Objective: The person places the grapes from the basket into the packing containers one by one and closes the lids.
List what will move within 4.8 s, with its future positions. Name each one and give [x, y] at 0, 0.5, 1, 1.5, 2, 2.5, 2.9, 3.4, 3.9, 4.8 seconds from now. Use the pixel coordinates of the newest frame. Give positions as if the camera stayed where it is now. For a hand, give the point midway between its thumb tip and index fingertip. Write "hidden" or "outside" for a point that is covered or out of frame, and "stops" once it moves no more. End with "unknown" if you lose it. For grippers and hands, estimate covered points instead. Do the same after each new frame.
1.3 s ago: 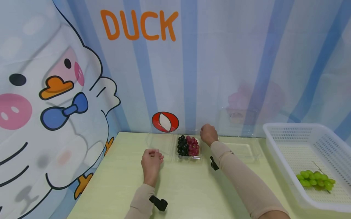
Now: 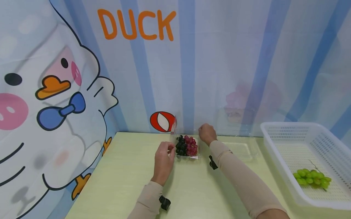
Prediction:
left hand: [174, 144] [179, 147] [181, 150] [181, 148] [181, 144] [186, 139] [189, 138] stops
right hand: [198, 130] [197, 127] [198, 125] [198, 128] [199, 130] [198, 130] [198, 130] [198, 130] [198, 132] [200, 144]

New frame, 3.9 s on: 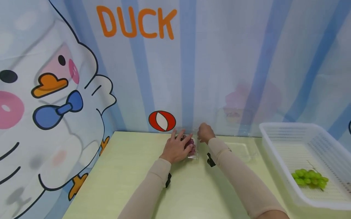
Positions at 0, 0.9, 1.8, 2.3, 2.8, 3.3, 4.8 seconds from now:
right hand: [197, 131] [198, 144] [196, 147] stops

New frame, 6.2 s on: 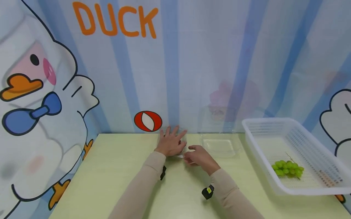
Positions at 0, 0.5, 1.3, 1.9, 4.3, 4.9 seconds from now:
bunch of green grapes: [288, 168] [288, 168] [288, 168] [288, 168] [287, 165] [286, 159]
right hand: [185, 147] [202, 145] [235, 134] [253, 138] [278, 159] [273, 153]

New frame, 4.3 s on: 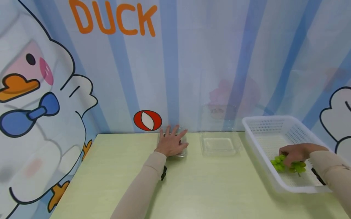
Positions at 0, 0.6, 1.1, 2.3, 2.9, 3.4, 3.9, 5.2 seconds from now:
bunch of green grapes: [288, 164] [287, 157] [285, 150] [251, 135] [231, 135] [224, 135] [220, 138] [218, 143]
right hand: [278, 157] [274, 151] [273, 146] [242, 132] [224, 132] [219, 132] [216, 135] [211, 139]

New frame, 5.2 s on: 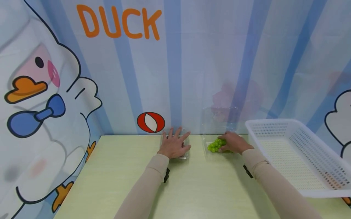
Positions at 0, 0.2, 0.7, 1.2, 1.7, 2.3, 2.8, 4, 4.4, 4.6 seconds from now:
right hand: [214, 142] [214, 141] [214, 140] [217, 139] [236, 139] [238, 148] stops

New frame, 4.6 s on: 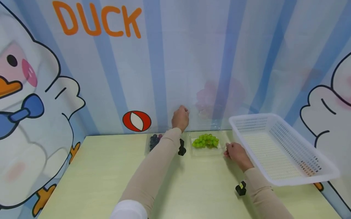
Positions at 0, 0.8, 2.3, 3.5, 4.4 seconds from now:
clear clamshell box with colorful label: [207, 134] [207, 134] [207, 137] [207, 141] [206, 142]
left hand: [187, 111] [189, 113] [190, 126] [187, 138] [186, 139]

